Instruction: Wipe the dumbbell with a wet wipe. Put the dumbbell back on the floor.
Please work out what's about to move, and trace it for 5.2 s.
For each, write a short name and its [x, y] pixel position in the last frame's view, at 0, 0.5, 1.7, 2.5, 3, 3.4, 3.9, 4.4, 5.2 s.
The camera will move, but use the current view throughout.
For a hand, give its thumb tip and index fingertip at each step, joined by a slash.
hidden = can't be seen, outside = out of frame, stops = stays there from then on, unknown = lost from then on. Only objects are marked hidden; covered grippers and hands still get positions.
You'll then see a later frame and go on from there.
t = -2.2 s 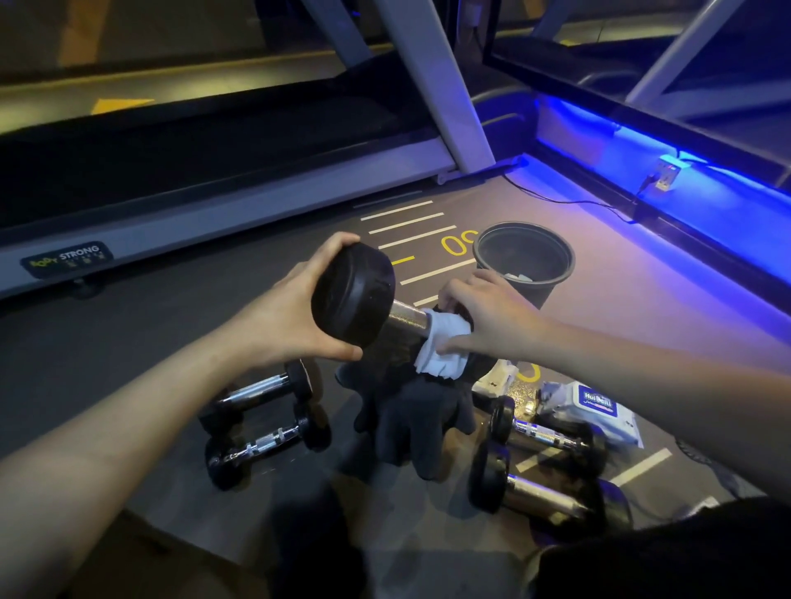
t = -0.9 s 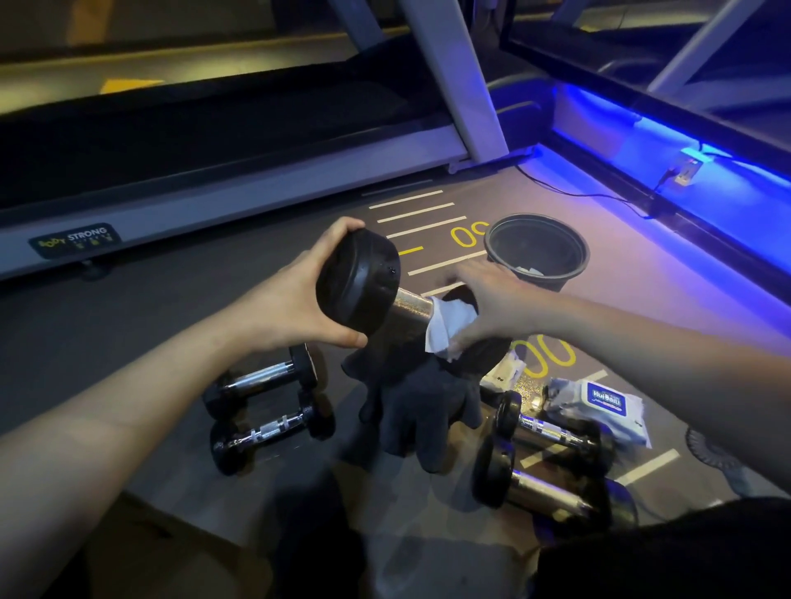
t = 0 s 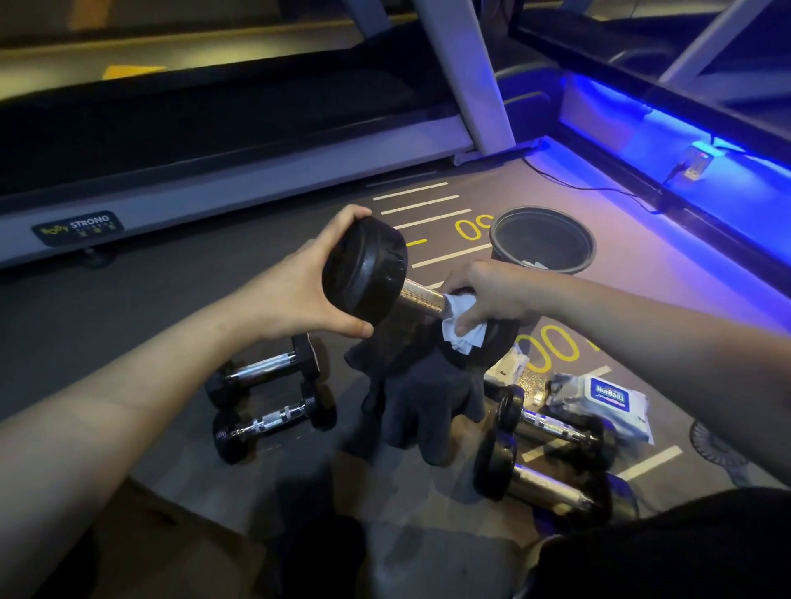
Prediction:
large black dumbbell with chrome handle: [424, 299] [419, 299] [403, 301] [396, 309] [384, 316] [373, 317] [248, 297] [239, 366] [251, 373]
white wet wipe: [461, 322] [447, 323] [465, 303] [458, 302] [444, 300] [434, 302] [309, 278] [286, 343] [294, 353]
left hand: [374, 335]/[375, 213] [371, 336]/[370, 217] [339, 336]/[342, 230] [332, 350]/[325, 241] [343, 323]/[318, 261] [325, 333]/[317, 275] [201, 326]/[186, 263] [203, 398]/[188, 350] [217, 406]/[199, 354]
right hand: [454, 332]/[440, 305] [432, 338]/[452, 292] [455, 306]/[457, 266] [444, 314]/[461, 270] [437, 314]/[449, 272] [431, 315]/[439, 273] [307, 294]/[310, 248] [288, 357]/[285, 318] [291, 365]/[296, 329]

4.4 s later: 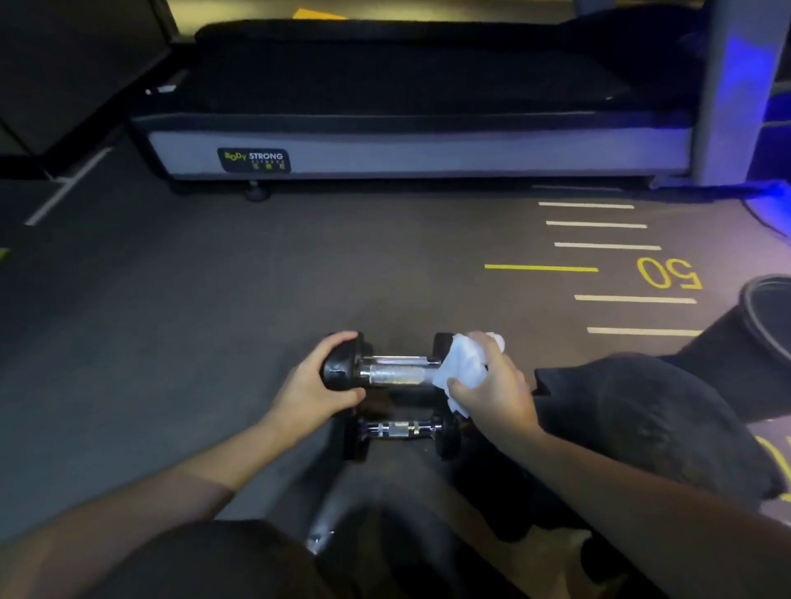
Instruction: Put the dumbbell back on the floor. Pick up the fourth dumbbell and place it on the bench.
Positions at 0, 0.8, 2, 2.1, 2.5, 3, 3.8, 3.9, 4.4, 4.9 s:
large black dumbbell with chrome handle: [403, 374] [408, 384] [422, 392] stops
white wet wipe: [462, 367] [459, 376] outside outside outside outside outside outside outside outside
left hand: [360, 400]/[359, 339] [373, 414]/[366, 346] outside outside outside outside outside/[720, 593] outside/[723, 597] outside outside
right hand: [462, 384]/[468, 335] [453, 390]/[466, 347] outside outside outside outside outside outside outside outside

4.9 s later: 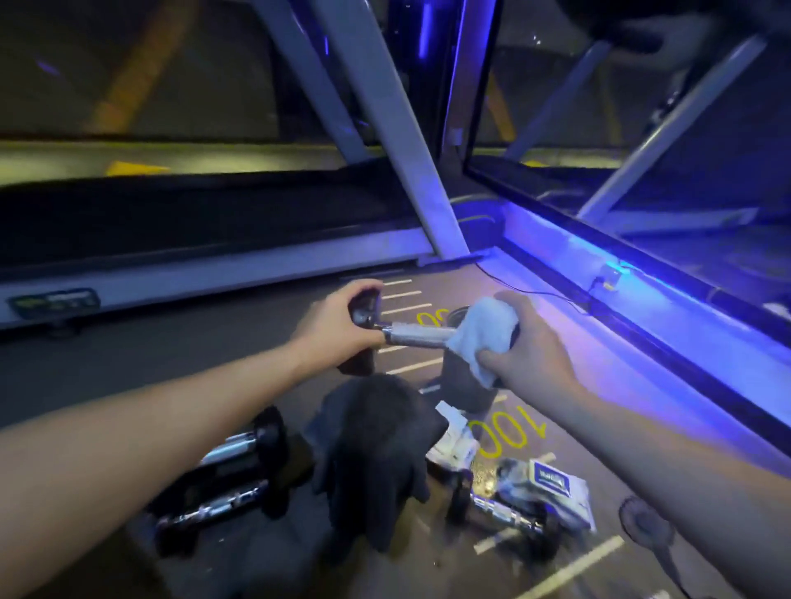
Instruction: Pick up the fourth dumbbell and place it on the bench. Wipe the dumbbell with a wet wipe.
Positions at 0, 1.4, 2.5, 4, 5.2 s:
large black dumbbell with chrome handle: [420, 335] [365, 370] [348, 349] [336, 343] [343, 346]
white wet wipe: [483, 333] [416, 369] [395, 377] [347, 345] hidden
left hand: [383, 340]/[383, 289] [330, 402]/[331, 347] [310, 340]/[307, 281] [312, 344]/[312, 283] [321, 344]/[321, 283]
right hand: [480, 361]/[496, 305] [415, 388]/[421, 345] [388, 388]/[407, 350] [316, 359]/[341, 325] [325, 350]/[337, 344]

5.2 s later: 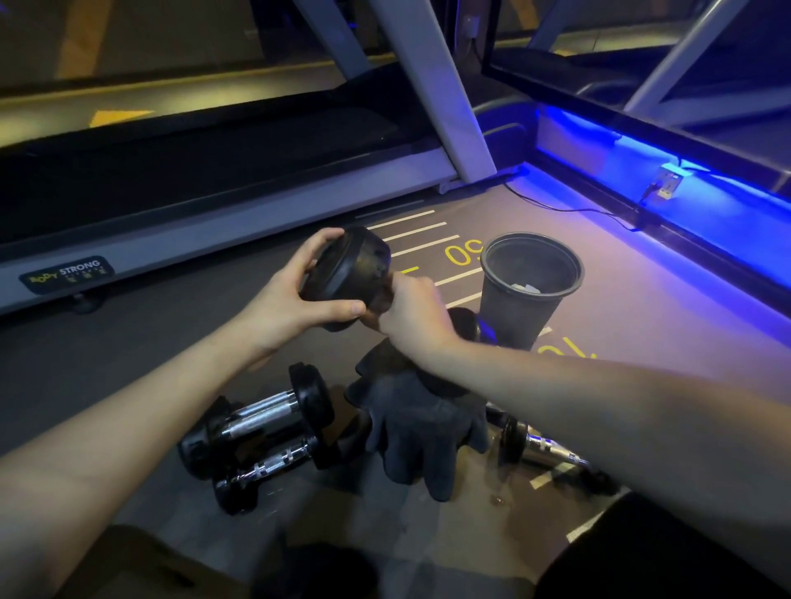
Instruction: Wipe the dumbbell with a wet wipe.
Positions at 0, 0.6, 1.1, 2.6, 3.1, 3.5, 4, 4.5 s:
white wet wipe: hidden hidden hidden hidden [387, 317] [387, 320] [386, 323] [411, 338]
right hand: [363, 312]/[375, 302] [368, 312]/[375, 308] [370, 313]/[376, 306] [350, 320]/[374, 277] [382, 320]/[385, 298] [366, 306]/[374, 291] [369, 330]/[382, 304] [405, 348]/[422, 334]

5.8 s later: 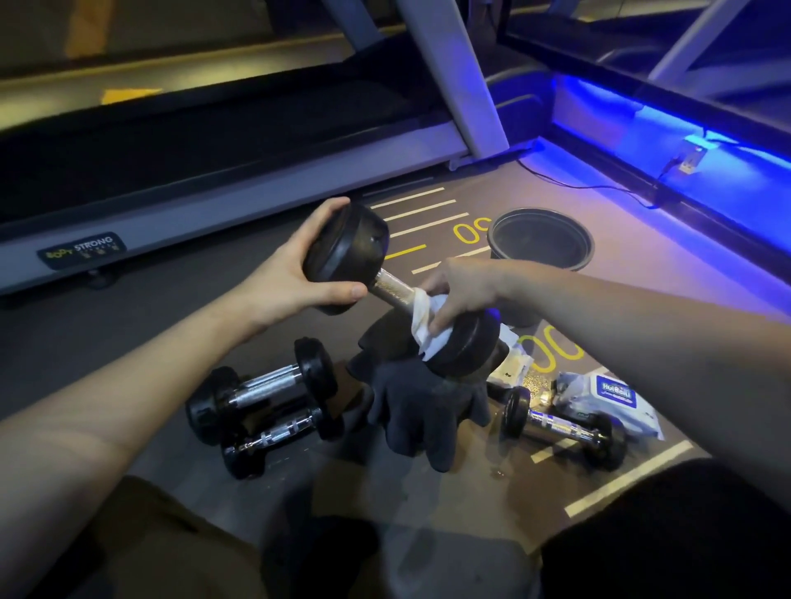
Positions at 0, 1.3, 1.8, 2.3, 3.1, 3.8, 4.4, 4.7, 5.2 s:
white wet wipe: [429, 322] [421, 311] [419, 318] [433, 310] [441, 303] [488, 278] [469, 315] stops
left hand: [362, 294]/[353, 203] [377, 269]/[358, 194] [368, 285]/[354, 203] [374, 277]/[359, 196] [367, 270]/[353, 199] [366, 270]/[353, 202] [363, 267]/[351, 205] [365, 267]/[350, 198] [383, 276]/[352, 188]
right hand: [428, 337]/[418, 322] [428, 316]/[435, 303] [418, 331]/[423, 303] [425, 310]/[426, 286] [463, 303]/[464, 276] [526, 269]/[513, 259] [489, 300]/[488, 289] [453, 313]/[473, 281] [445, 322]/[468, 282]

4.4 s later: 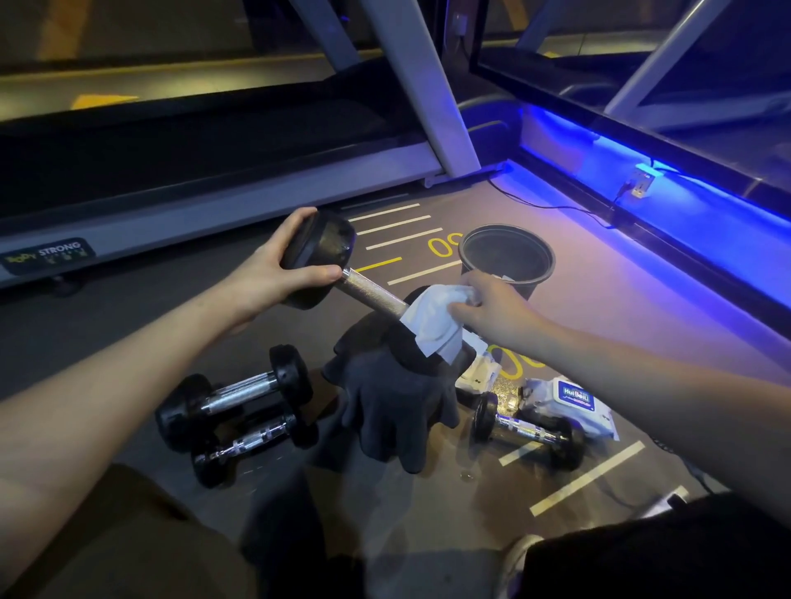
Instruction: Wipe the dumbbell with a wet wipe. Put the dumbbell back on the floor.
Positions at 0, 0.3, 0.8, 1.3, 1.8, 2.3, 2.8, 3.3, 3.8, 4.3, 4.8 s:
large black dumbbell with chrome handle: [376, 296] [377, 294] [381, 295] [389, 299] [369, 300] [336, 316] [235, 360] [219, 467] [241, 482] [260, 489] [257, 491]
white wet wipe: [438, 320] [433, 320] [434, 320] [438, 323] [423, 315] [397, 313] [319, 332] [284, 426] [287, 447] [301, 460] [300, 462]
left hand: [338, 271]/[328, 214] [341, 271]/[327, 208] [357, 280]/[329, 199] [381, 287]/[331, 196] [337, 294]/[339, 231] [290, 328]/[297, 269] [188, 384]/[178, 317] [178, 499]/[166, 436] [210, 514]/[180, 469] [225, 526]/[196, 476] [219, 517]/[193, 461]
right hand: [456, 305]/[455, 296] [423, 317]/[442, 288] [415, 326]/[438, 289] [416, 326]/[436, 294] [408, 318]/[421, 286] [394, 321]/[403, 283] [315, 348]/[317, 295] [286, 439]/[276, 392] [288, 455]/[282, 412] [295, 468]/[306, 441] [296, 464]/[308, 442]

